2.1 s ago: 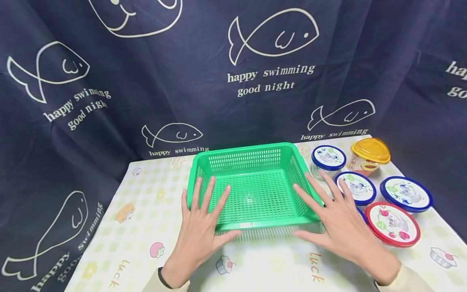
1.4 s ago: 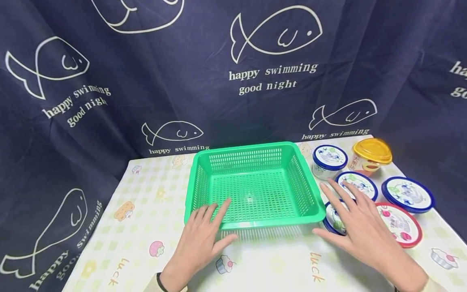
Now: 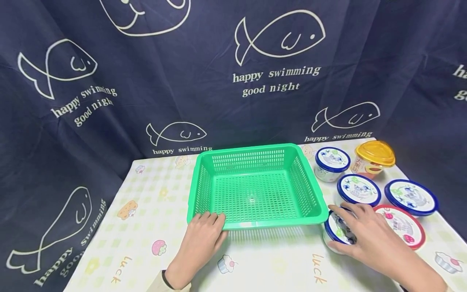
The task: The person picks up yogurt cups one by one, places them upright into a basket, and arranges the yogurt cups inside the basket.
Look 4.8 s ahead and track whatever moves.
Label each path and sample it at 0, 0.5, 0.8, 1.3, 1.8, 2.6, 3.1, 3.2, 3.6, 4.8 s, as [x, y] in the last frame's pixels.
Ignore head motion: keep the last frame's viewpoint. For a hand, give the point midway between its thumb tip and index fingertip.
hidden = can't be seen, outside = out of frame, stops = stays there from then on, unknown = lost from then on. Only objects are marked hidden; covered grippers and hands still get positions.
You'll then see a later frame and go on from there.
white yogurt cup with blue-rimmed lid: [341, 230] [360, 220] [363, 207] [353, 190] [336, 181] [309, 168] [299, 161] [298, 160] [293, 160] [284, 166]
right hand: [334, 227] [354, 218] [359, 203] [348, 188] [331, 178] [303, 166] [293, 159] [292, 159] [286, 159] [278, 165]

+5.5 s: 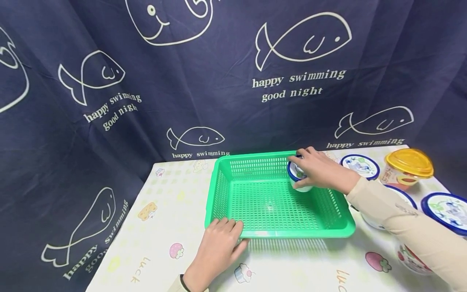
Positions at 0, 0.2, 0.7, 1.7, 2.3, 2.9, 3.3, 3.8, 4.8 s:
right hand: [296, 174] [296, 175] [292, 176] [300, 178] [307, 181] [322, 181] [330, 185] [346, 184] [369, 180]

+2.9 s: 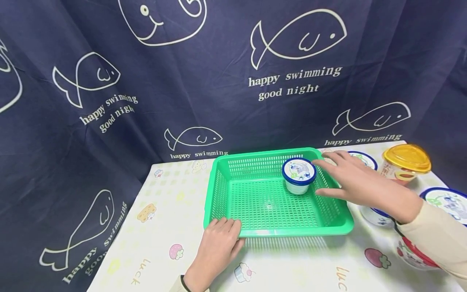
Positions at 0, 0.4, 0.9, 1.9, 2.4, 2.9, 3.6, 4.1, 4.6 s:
right hand: [320, 178] [327, 182] [344, 181] [367, 177] [370, 183] [375, 189] [379, 192] [378, 196] [377, 196]

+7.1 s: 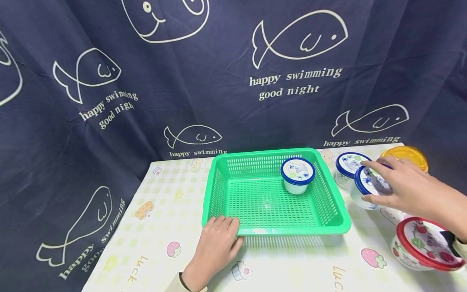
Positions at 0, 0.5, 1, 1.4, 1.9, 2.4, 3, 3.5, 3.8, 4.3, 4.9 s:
white yogurt cup with blue-rimmed lid: [372, 187] [372, 184] [368, 175] [359, 170] [350, 167] [339, 172] [324, 179] [314, 186] [312, 194] [310, 203] [308, 207]
right hand: [368, 183] [367, 179] [363, 173] [354, 167] [347, 166] [335, 172] [318, 180] [308, 187] [304, 194] [303, 203] [300, 207]

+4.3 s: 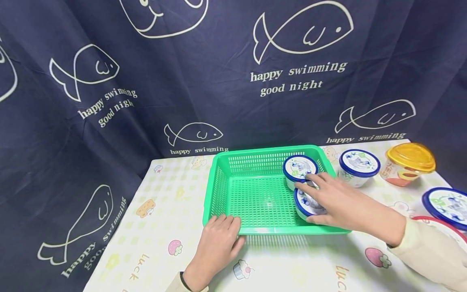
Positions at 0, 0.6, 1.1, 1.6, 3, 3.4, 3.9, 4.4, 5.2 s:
right hand: [306, 202] [303, 206] [304, 205] [309, 203] [337, 200] [345, 201] [359, 205] [373, 211] [392, 225]

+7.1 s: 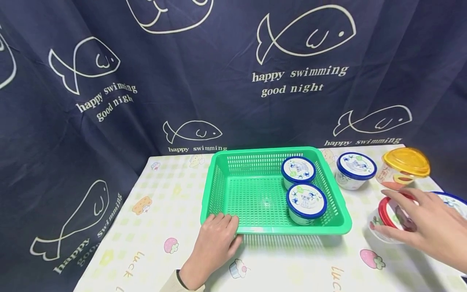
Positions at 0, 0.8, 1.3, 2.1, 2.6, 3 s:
strawberry yogurt cup with red-rimmed lid: [395, 218] [375, 196] [349, 185] [325, 177] [307, 169] [293, 166]
right hand: [385, 213] [368, 191] [341, 183] [319, 174] [300, 170] [287, 167]

